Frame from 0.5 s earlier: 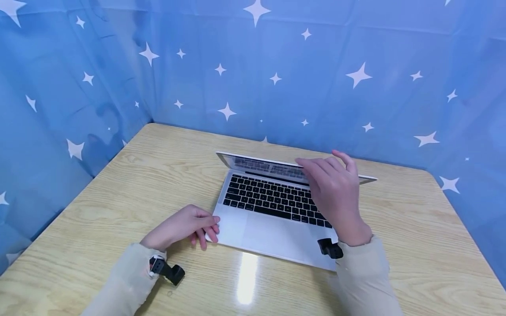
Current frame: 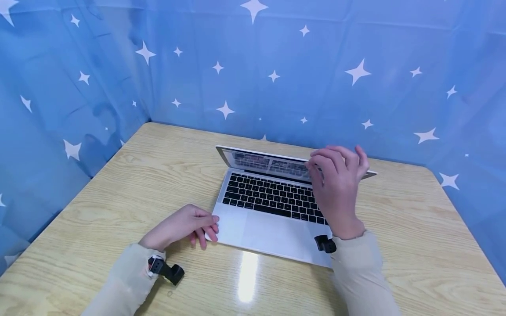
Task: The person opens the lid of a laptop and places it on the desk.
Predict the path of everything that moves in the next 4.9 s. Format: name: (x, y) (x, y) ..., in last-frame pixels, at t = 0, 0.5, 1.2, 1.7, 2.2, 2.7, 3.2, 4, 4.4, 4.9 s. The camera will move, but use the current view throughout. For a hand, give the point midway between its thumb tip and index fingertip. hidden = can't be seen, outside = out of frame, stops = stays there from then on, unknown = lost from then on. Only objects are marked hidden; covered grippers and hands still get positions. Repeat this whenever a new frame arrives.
silver laptop: (281, 204) (281, 204) (282, 201) (282, 199) (282, 198) (283, 197) (283, 196) (282, 194) (282, 193) (282, 190)
right hand: (317, 159) (324, 162) (337, 162) (339, 160) (348, 158) (354, 158) (357, 159) (356, 154) (354, 155) (352, 153)

